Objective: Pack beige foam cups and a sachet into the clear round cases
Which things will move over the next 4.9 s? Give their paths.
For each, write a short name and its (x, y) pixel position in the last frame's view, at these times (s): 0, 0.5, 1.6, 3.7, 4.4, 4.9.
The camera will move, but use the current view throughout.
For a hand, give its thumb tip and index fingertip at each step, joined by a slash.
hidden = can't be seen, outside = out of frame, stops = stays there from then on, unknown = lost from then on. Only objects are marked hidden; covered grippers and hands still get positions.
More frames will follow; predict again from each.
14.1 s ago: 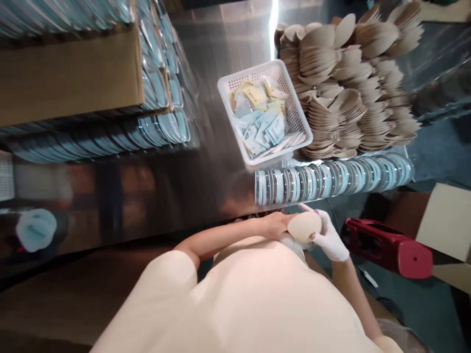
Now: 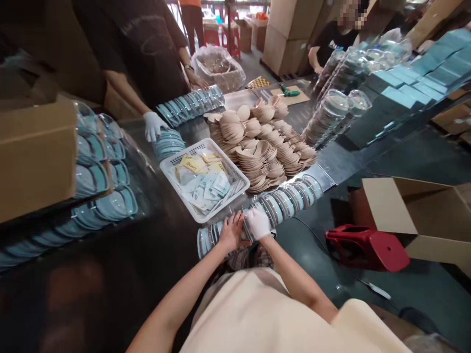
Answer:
left hand: (249, 241)/(243, 214) (253, 241)/(246, 213) (252, 243)/(245, 212) (237, 250)/(236, 223) (236, 249)/(236, 224) (231, 253)/(225, 220)

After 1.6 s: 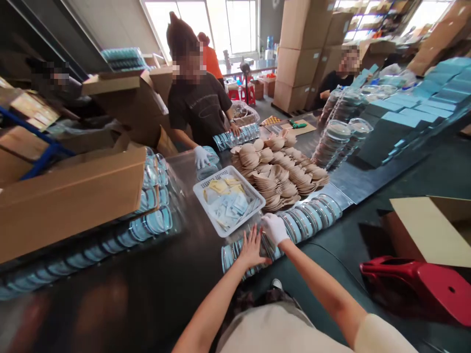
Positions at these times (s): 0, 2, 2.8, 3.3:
left hand: (270, 262)/(261, 230) (255, 268)/(254, 241) (254, 267)/(253, 242) (249, 271)/(244, 238)
right hand: (265, 226)/(264, 223) (271, 260)/(273, 262) (263, 262)/(263, 269) (256, 239)/(256, 243)

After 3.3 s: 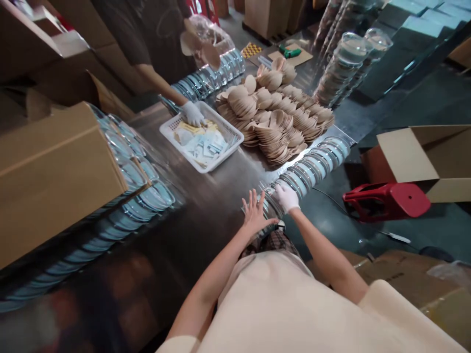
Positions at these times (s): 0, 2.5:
left hand: (275, 219)/(262, 193) (259, 233)/(242, 206)
right hand: (274, 192)/(274, 196) (252, 206)/(250, 205)

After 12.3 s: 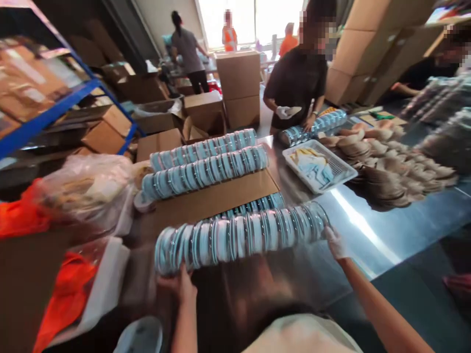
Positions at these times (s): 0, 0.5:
row of clear round cases: (241, 236) (309, 261)
right hand: (324, 226)/(319, 221) (390, 229)/(381, 229)

